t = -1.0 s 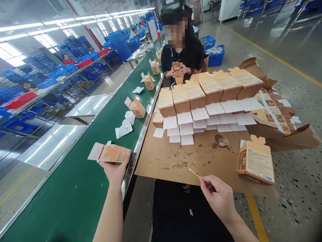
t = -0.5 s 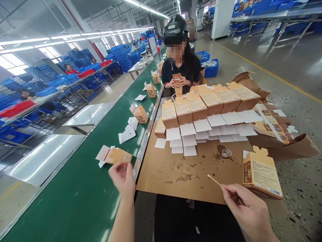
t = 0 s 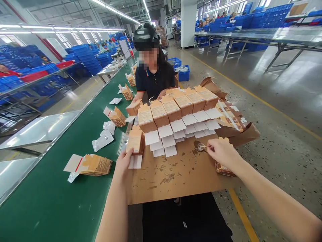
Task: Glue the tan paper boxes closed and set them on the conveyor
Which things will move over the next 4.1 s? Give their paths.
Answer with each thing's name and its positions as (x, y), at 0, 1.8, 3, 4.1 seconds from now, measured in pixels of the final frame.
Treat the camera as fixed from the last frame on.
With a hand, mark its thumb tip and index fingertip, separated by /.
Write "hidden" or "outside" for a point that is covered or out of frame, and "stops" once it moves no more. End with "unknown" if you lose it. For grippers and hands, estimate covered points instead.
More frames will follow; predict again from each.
cotton swab: (203, 147) (179, 185) (193, 178) (184, 184)
tan paper box: (135, 141) (84, 182) (89, 160) (89, 160)
tan paper box: hidden (141, 133) (136, 136) (151, 178)
left hand: (135, 146)/(134, 149) (107, 181)/(78, 191) (135, 141)/(134, 144) (160, 182)/(143, 181)
right hand: (210, 147)/(211, 152) (186, 189)/(186, 197) (200, 183)/(199, 190) (190, 188)/(191, 199)

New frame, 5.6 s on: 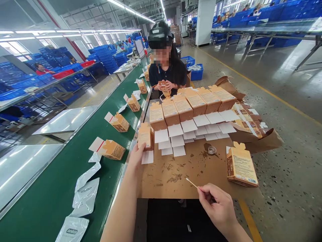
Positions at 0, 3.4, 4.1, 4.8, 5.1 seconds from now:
cotton swab: (192, 183) (175, 183) (177, 177) (198, 186) (193, 183)
tan paper box: hidden (151, 161) (151, 164) (113, 175) (101, 172)
right hand: (200, 189)/(199, 200) (183, 187)/(181, 196) (188, 186)/(183, 192) (204, 192)/(199, 196) (198, 191)/(194, 196)

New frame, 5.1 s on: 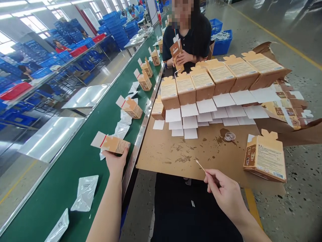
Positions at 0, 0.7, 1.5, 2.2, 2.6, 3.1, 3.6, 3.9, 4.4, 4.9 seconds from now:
cotton swab: (201, 166) (222, 158) (194, 156) (200, 164) (202, 168) (200, 167) (218, 169) (241, 163) (231, 136) (183, 161)
tan paper box: (115, 145) (98, 143) (163, 142) (172, 151) (124, 149) (113, 139) (115, 125) stops
tan paper box: hidden hidden hidden hidden (158, 102) (158, 102) (160, 101) (146, 103) (161, 143) (161, 142)
left hand: (128, 149)/(110, 148) (124, 145)/(105, 142) (170, 154)/(158, 144) (175, 162)/(161, 152) (138, 155)/(120, 153) (127, 145)/(108, 142) (155, 100)/(153, 104) (147, 108)/(148, 111) (166, 151)/(158, 142) (167, 151)/(157, 143)
right hand: (206, 174)/(201, 177) (236, 165)/(227, 168) (202, 160)/(198, 165) (208, 167)/(202, 174) (210, 173)/(206, 179) (207, 173)/(206, 178) (228, 176)/(225, 181) (253, 170)/(247, 173) (235, 137)/(234, 144) (191, 164)/(188, 170)

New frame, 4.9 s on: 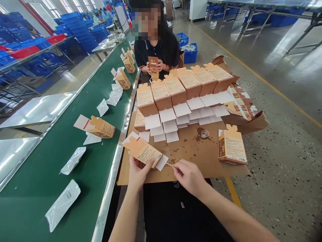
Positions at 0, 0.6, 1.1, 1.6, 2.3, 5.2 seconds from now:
cotton swab: (170, 165) (184, 167) (184, 169) (198, 164) (208, 135) hidden
tan paper box: (143, 151) (156, 158) (86, 167) (121, 86) stops
tan paper box: hidden hidden (135, 112) (135, 112) (119, 135) (98, 141)
left hand: (152, 158)/(141, 151) (160, 165)/(145, 161) (109, 166)/(84, 171) (104, 157)/(76, 160) (123, 145)/(123, 140) (113, 145)/(80, 142)
right hand: (177, 166)/(175, 172) (190, 169)/(188, 177) (191, 172)/(189, 178) (206, 167)/(203, 172) (210, 135)/(213, 142) unknown

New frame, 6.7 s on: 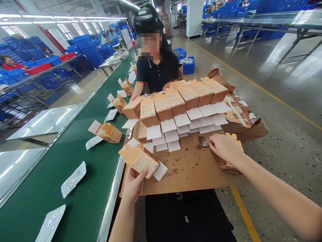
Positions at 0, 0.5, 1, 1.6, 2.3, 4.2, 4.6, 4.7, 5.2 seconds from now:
cotton swab: (207, 141) (169, 178) (186, 177) (187, 182) (193, 174) (187, 184) (200, 172) (210, 161) (222, 148)
tan paper box: (140, 160) (149, 164) (156, 171) (87, 183) (105, 130) stops
tan paper box: (132, 108) (132, 108) (132, 108) (132, 108) (138, 123) (90, 178) (82, 168) (82, 168) (83, 163)
left hand: (146, 167)/(140, 159) (157, 173)/(144, 164) (163, 178)/(151, 170) (103, 183)/(80, 189) (137, 124)/(137, 127) (109, 178)/(82, 186) (107, 172)/(73, 177) (110, 160)/(93, 158) (89, 158)/(65, 169)
right hand: (210, 141)/(214, 149) (175, 178)/(173, 188) (193, 180)/(191, 188) (194, 184)/(192, 192) (200, 177)/(198, 184) (194, 186)/(192, 195) (209, 175)/(207, 181) (214, 164)/(213, 169) (229, 151)/(229, 155)

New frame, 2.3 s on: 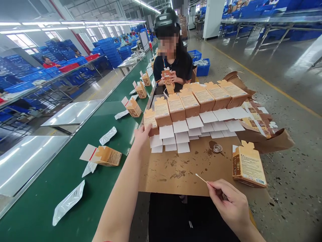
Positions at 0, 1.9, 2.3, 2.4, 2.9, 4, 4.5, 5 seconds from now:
cotton swab: (202, 179) (194, 188) (210, 178) (221, 168) (235, 156) (222, 148) (219, 146) (221, 159)
tan paper box: (150, 121) (106, 167) (103, 156) (103, 156) (100, 152) (117, 137) (124, 126) (124, 126)
tan paper box: hidden hidden hidden hidden hidden (144, 114) (144, 114) (120, 143)
left hand: (149, 122)/(148, 125) (119, 169)/(96, 173) (118, 164)/(91, 164) (122, 153)/(108, 149) (104, 149)/(84, 156) (127, 142)/(110, 139) (128, 119)/(128, 123) (131, 152)/(130, 140)
right hand: (209, 183)/(207, 190) (201, 191)/(199, 201) (219, 182)/(216, 188) (226, 172)/(224, 177) (244, 160)/(244, 165) (231, 151)/(233, 159) (221, 145)/(227, 153) (228, 161)/(227, 169)

